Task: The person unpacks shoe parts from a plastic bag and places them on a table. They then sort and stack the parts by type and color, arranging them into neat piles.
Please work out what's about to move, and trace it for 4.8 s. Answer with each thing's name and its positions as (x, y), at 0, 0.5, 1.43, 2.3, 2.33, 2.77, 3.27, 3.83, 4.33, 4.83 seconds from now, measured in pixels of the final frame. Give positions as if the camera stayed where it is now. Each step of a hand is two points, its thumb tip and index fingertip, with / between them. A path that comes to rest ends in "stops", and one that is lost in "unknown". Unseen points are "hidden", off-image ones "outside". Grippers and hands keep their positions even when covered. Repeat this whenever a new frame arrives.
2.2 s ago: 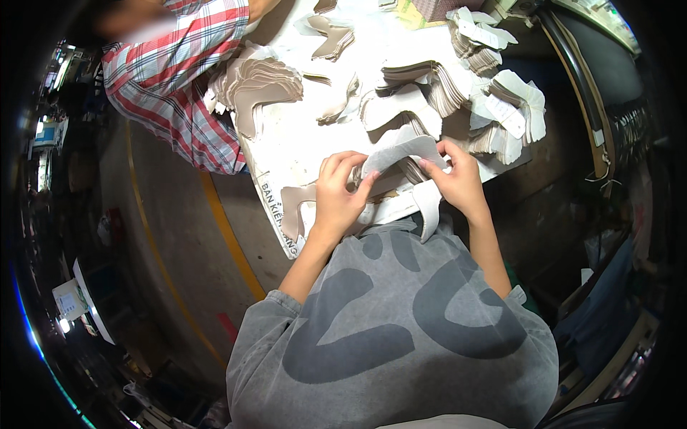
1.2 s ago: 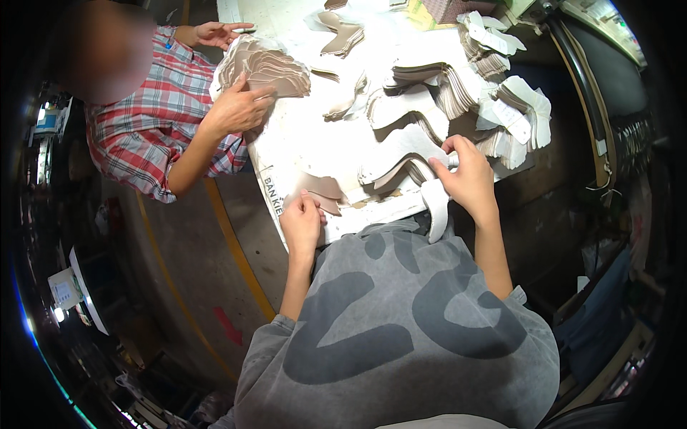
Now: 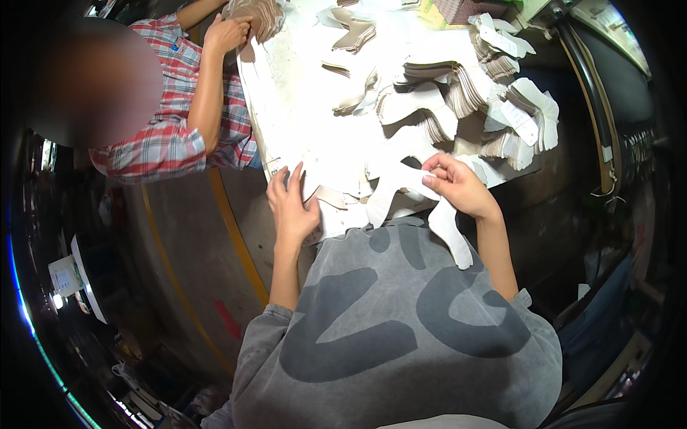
white curved fabric liner: (443, 222) (422, 237) (402, 210) hidden hidden hidden hidden hidden hidden hidden
white curved fabric liner: (397, 177) (389, 195) (379, 203) hidden hidden hidden hidden hidden hidden hidden
taupe V-shaped shoe part: (322, 175) (321, 161) (326, 162) hidden hidden hidden hidden hidden hidden hidden
white curved fabric liner: hidden (408, 141) (408, 141) (409, 141) (410, 142) (397, 160) (389, 179) (389, 182) (389, 182) hidden
taupe V-shaped shoe part: hidden hidden hidden hidden hidden (413, 144) (413, 144) (409, 138) (380, 154) (367, 194)
taupe V-shaped shoe part: hidden hidden hidden hidden hidden hidden (306, 157) (318, 165) hidden hidden
left hand: (311, 199)/(301, 168) (308, 182)/(298, 166) (315, 174)/(318, 149) (373, 174)/(372, 157) (375, 174)/(374, 157) (383, 184)/(370, 159) (310, 170)/(313, 168) (314, 172)/(323, 177) (355, 167)/(359, 152) (364, 182)/(372, 178)
right hand: (423, 178)/(423, 174) (411, 194)/(414, 186) (414, 189)/(405, 192) (428, 167)/(438, 144) (429, 168)/(439, 146) (414, 175)/(420, 153) (410, 186)/(411, 170) (435, 156)/(439, 138) (401, 168)/(407, 150) (390, 190)/(383, 183)

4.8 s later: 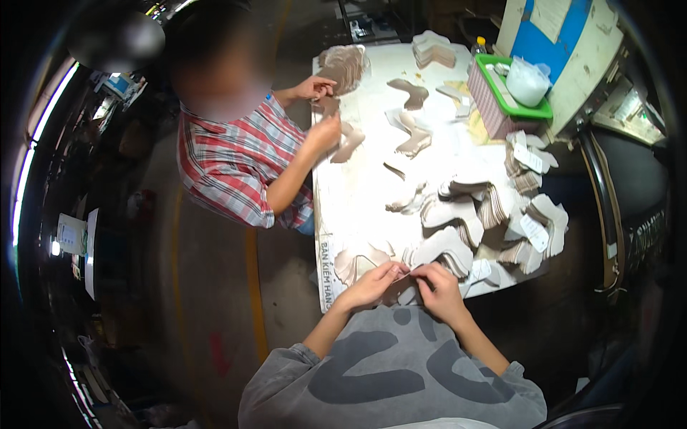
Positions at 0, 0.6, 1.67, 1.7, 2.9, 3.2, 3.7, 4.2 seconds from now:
taupe V-shaped shoe part: (401, 281) (363, 247) hidden hidden hidden hidden hidden hidden
taupe V-shaped shoe part: hidden hidden hidden hidden (381, 260) (353, 245) (360, 248) (360, 248)
white curved fabric liner: hidden hidden hidden hidden hidden (442, 241) (429, 256) (413, 281)
left hand: (399, 271)/(406, 269) (354, 264)/(343, 242) (390, 276)/(387, 265) (395, 280)/(392, 269) (366, 262)/(372, 262) (343, 248)/(339, 243) (374, 261)/(378, 254) (391, 288)/(394, 276)
right hand: (419, 281)/(415, 274) (416, 293)/(417, 283) (448, 263)/(453, 249) (451, 262)/(457, 247) (423, 279)/(430, 255) (453, 262)/(463, 245) (439, 275)/(449, 257) (453, 266)/(462, 248)

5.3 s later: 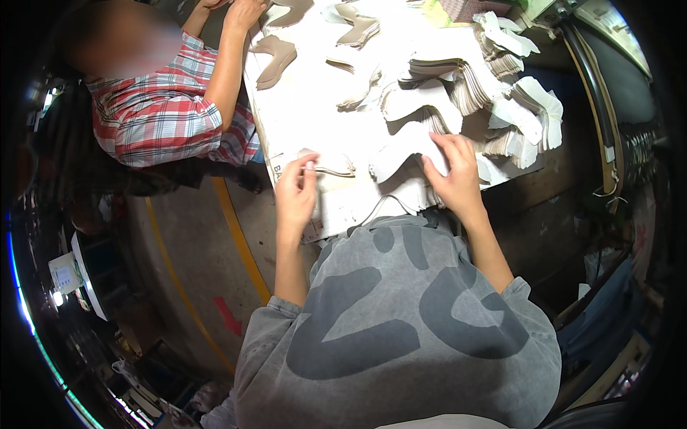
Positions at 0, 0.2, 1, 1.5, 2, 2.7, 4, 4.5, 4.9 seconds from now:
white curved fabric liner: (411, 140) (382, 162) (386, 188) hidden hidden hidden hidden hidden hidden
taupe V-shaped shoe part: hidden (414, 134) (309, 159) (312, 160) (312, 160) hidden hidden hidden hidden
white curved fabric liner: hidden hidden (412, 137) (385, 167) (392, 190) (384, 191) hidden hidden hidden
taupe V-shaped shoe part: hidden hidden hidden (419, 139) (417, 146) (346, 152) (319, 159) (319, 159) hidden
white curved fabric liner: hidden hidden hidden hidden hidden (413, 136) (398, 159) (391, 187) (391, 187)
taupe V-shaped shoe part: hidden hidden hidden hidden hidden hidden (417, 136) (415, 143) (319, 144)
left hand: (315, 167)/(316, 155) (354, 177)/(356, 161) (296, 168)/(297, 165) (348, 179)/(345, 161) (380, 213)/(382, 183) (328, 171)/(323, 157) (311, 163)/(304, 151) (385, 165)/(382, 150) (294, 166)/(289, 158)
right hand: (425, 160)/(432, 138) (402, 178)/(405, 153) (425, 158)/(436, 134) (402, 185)/(411, 164) (428, 163)/(438, 139) (417, 160)/(430, 134) (417, 178)/(424, 160) (430, 158)/(440, 143) (423, 161)/(433, 145)

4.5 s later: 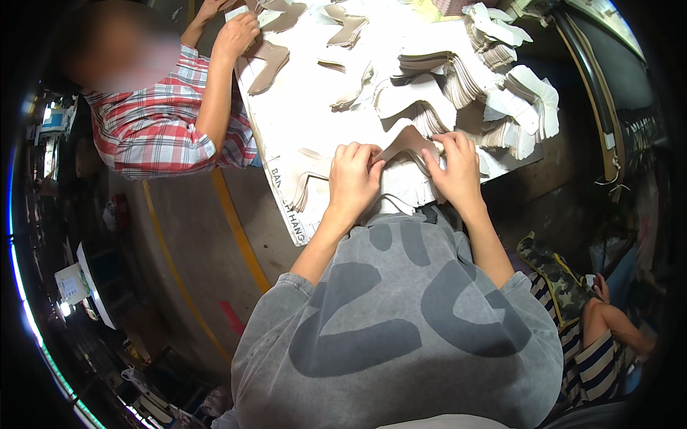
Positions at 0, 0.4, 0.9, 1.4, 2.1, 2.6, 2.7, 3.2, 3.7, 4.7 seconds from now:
taupe V-shaped shoe part: (409, 139) (312, 147) (300, 161) stops
white curved fabric liner: hidden (404, 134) (378, 178) stops
left hand: (381, 163)/(378, 149) (291, 169)/(286, 161) (284, 173)/(278, 160) (320, 181)/(315, 170) (321, 178)/(315, 171) (321, 178)/(313, 170) (321, 178)/(313, 170) (321, 178)/(313, 170) (320, 180)/(316, 172) (317, 172)/(313, 171)
right hand: (426, 154)/(435, 138) (420, 157)/(429, 141) (403, 193)/(409, 179) (423, 162)/(425, 156) (433, 150)/(434, 144) stops

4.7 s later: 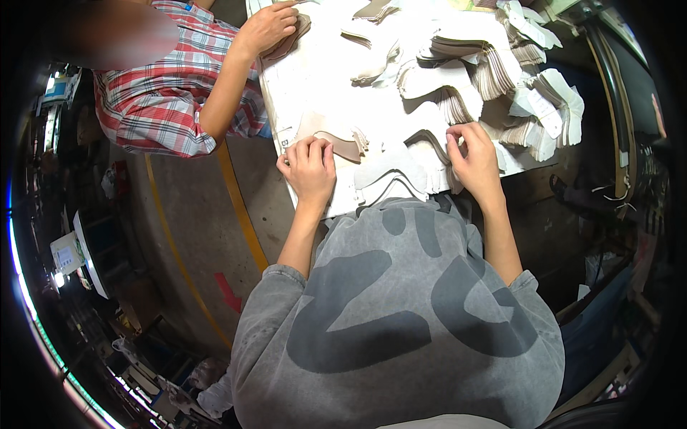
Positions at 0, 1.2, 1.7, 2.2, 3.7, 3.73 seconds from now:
left hand: (330, 147)/(325, 146) (332, 146)/(328, 142) (325, 147)/(322, 143) (334, 171)/(331, 155) (322, 149)/(305, 131) (322, 148)/(305, 131)

